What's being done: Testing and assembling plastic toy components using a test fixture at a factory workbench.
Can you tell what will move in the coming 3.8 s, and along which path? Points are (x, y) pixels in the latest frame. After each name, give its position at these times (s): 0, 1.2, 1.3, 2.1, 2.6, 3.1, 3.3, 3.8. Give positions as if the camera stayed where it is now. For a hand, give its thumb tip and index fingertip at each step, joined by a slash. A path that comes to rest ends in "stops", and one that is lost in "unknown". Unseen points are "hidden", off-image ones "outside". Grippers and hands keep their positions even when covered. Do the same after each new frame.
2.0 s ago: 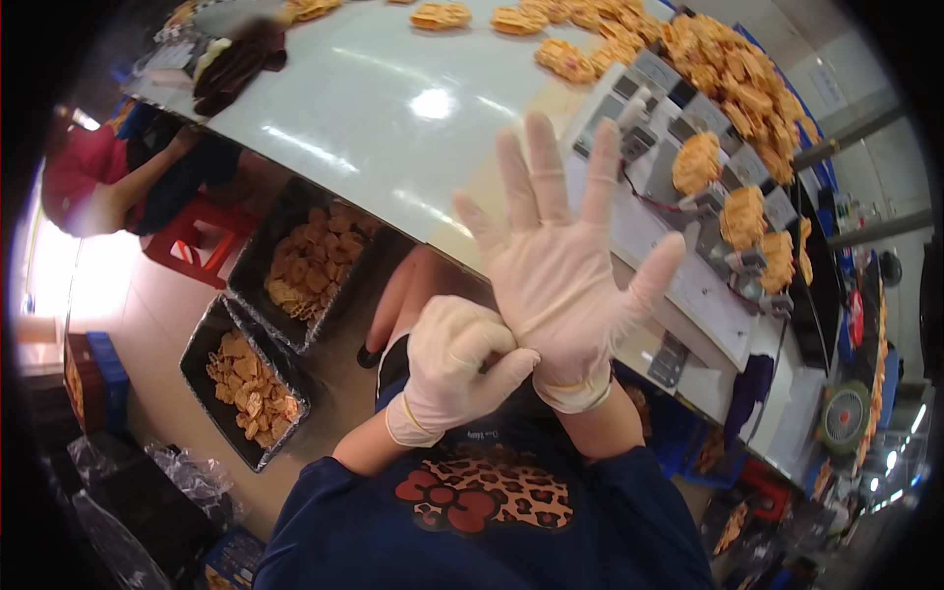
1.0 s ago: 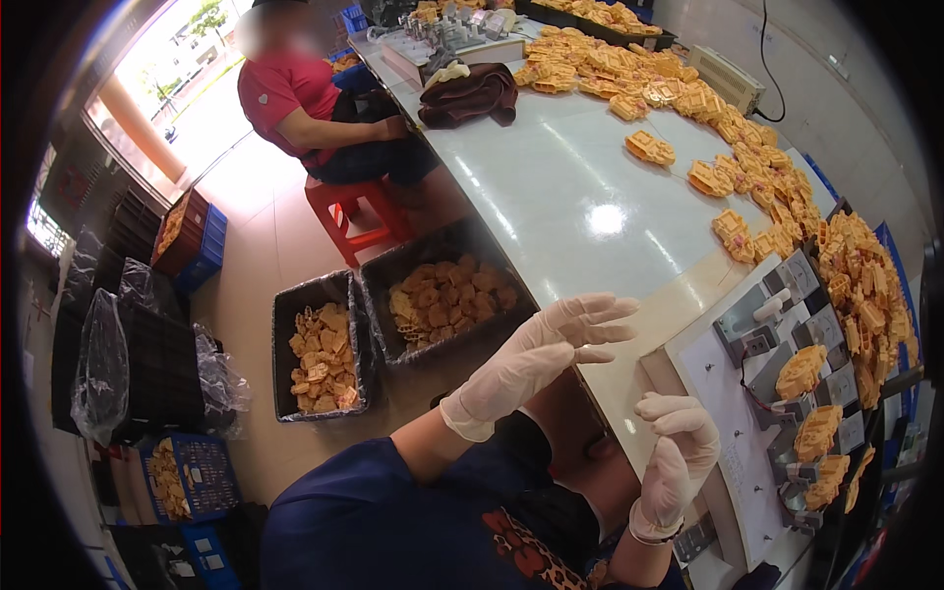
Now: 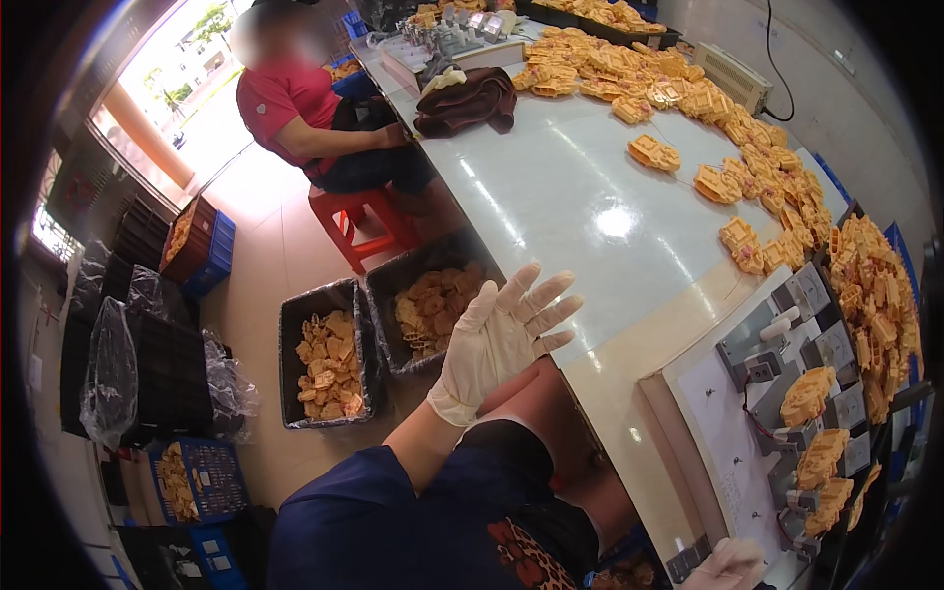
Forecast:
left hand: (474, 281)/(536, 261) (685, 502)/(718, 484) (694, 511)/(734, 462) (668, 420)/(673, 415) (673, 468)/(697, 425) (629, 414)/(652, 420) (658, 451)/(687, 435) (676, 556)/(682, 548)
right hand: (745, 558)/(737, 544) (783, 566)/(781, 493) (790, 551)/(789, 470) (673, 452)/(695, 434) (636, 463)/(659, 439) outside/(560, 555) (806, 538)/(838, 491) (817, 521)/(845, 483)

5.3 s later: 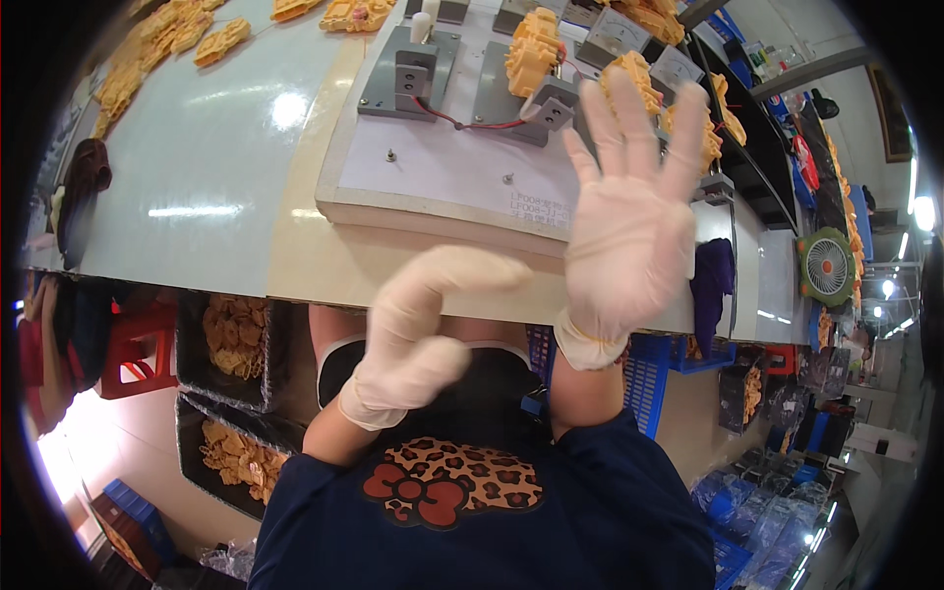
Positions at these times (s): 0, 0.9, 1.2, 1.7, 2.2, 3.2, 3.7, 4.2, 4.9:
left hand: (468, 353)/(499, 267) (183, 200)/(241, 111) (151, 238)/(196, 117) (95, 287)/(48, 275) (127, 481)/(135, 567) (275, 208)/(272, 190) (309, 193)/(281, 141) (343, 156)/(308, 99) (568, 298)/(584, 217)
right hand: (693, 218)/(686, 87) (366, 389)/(364, 389) (355, 385)/(358, 370) (332, 374)/(342, 384) (321, 391)/(283, 364) (681, 312)/(617, 198) (442, 327)/(436, 306) (345, 378)/(341, 370) (394, 311)/(389, 300)

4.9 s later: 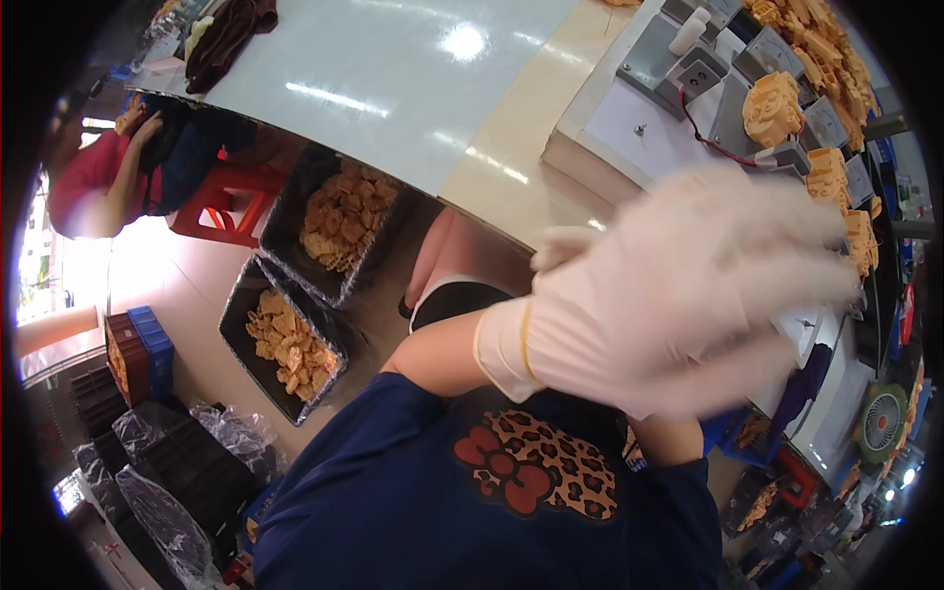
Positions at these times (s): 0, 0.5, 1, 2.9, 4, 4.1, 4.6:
left hand: (772, 334)/(825, 278) (707, 537)/(718, 510) (719, 336)/(860, 239) (670, 259)/(664, 230) (680, 367)/(684, 353) (677, 364)/(689, 351) (651, 388)/(668, 373)
right hand: (584, 269)/(578, 256) (560, 369)/(560, 367) (578, 301)/(576, 286) (849, 218)/(852, 120) (707, 120)/(765, 103) (701, 122)/(752, 104) (669, 148)/(722, 97)

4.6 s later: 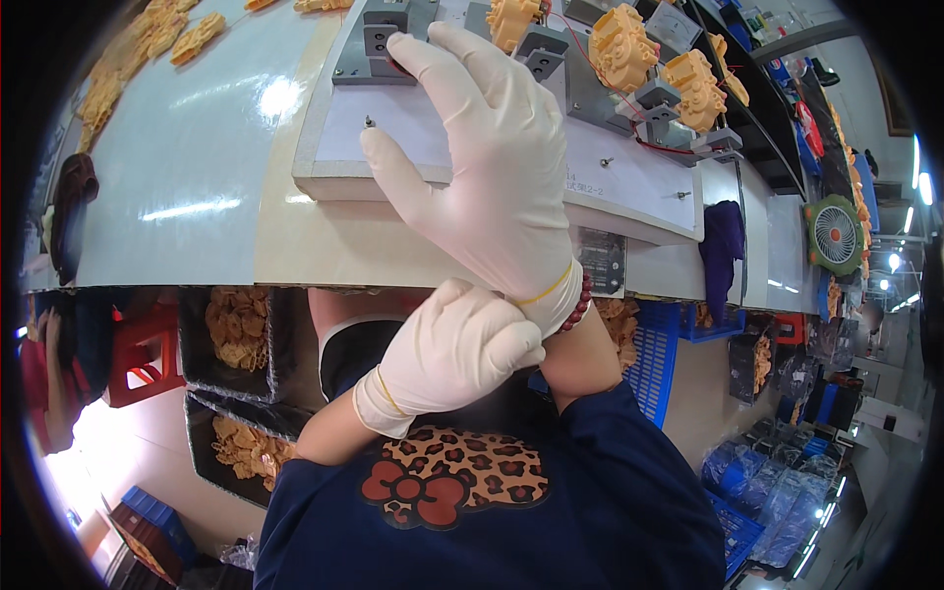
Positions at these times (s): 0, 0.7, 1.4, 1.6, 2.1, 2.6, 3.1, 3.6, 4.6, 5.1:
left hand: (528, 351)/(528, 333) (575, 311)/(578, 288) (519, 306)/(532, 283) (354, 355)/(438, 225) (267, 215)/(374, 135) (203, 267)/(328, 122) (218, 339)/(231, 329) (332, 385)/(340, 390) (259, 306)/(272, 310) (241, 329)/(254, 335)

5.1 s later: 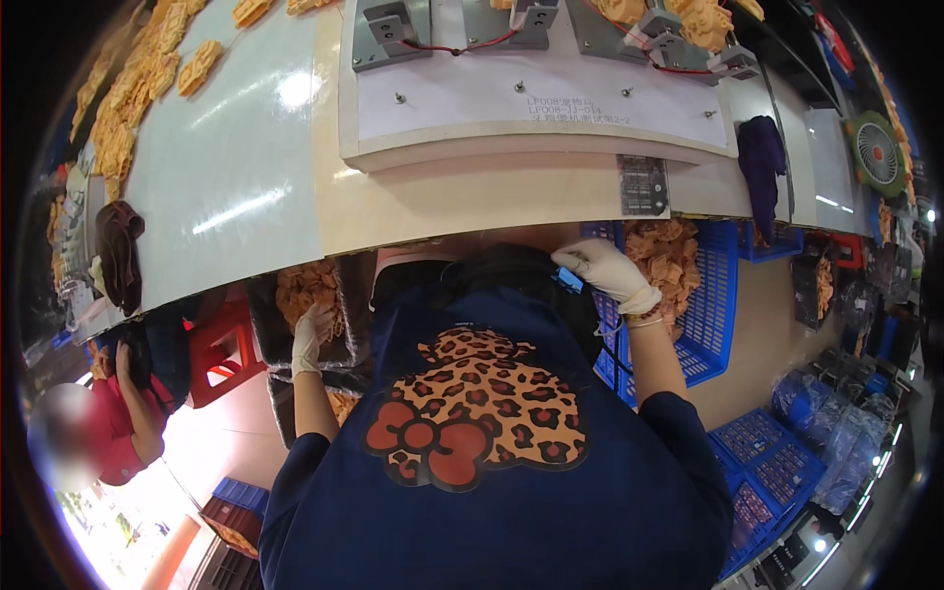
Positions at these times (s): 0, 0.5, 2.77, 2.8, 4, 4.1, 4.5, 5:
purple cloth: (761, 167) (761, 167) (761, 167) (761, 167) (749, 135) stops
left hand: (313, 304)/(327, 306) (442, 145)/(448, 153) (368, 371)/(366, 372) (367, 364)/(366, 365) (340, 304)/(339, 310) stops
right hand: (558, 258)/(559, 254) (585, 252)/(579, 246) (614, 339)/(614, 338) (613, 335)/(613, 334) (752, 125)/(752, 129) stops

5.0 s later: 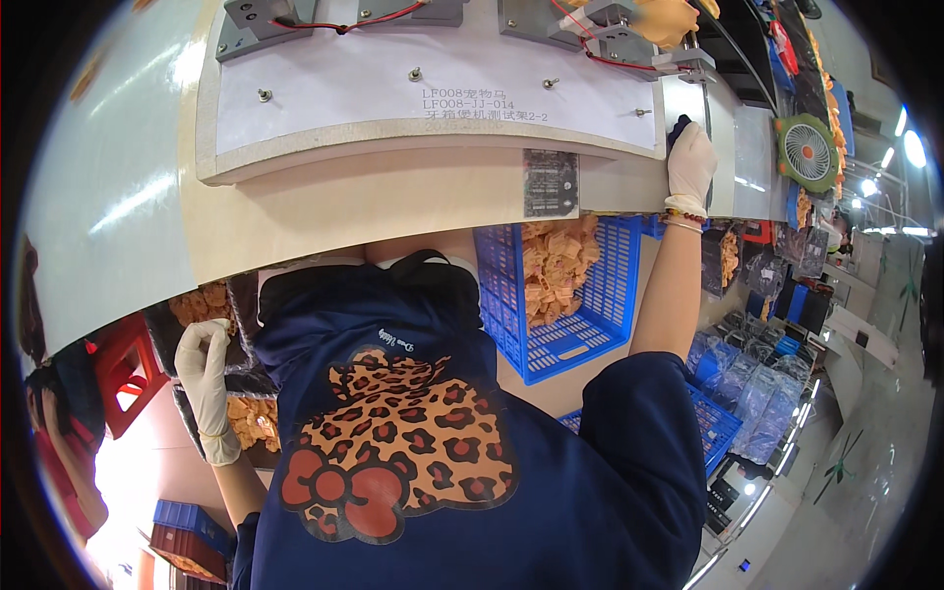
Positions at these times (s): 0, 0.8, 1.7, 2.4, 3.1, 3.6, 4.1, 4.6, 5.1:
purple cloth: (679, 131) (681, 164) stops
left hand: (222, 330)/(222, 336) (219, 316)/(221, 320) (227, 319)/(232, 323) (221, 334)/(225, 337) (234, 342)/(236, 343) (257, 340)/(258, 341) (237, 332)/(242, 331) (202, 303)/(203, 303) (102, 315)/(95, 306)
right hand: (685, 121)/(679, 132) (791, 268)/(760, 173) (572, 256)/(558, 283) (405, 337)/(404, 330) (410, 336)/(407, 322) (417, 316)/(410, 305) (365, 317)/(374, 311) (400, 316)/(395, 306) (482, 265)/(470, 260)

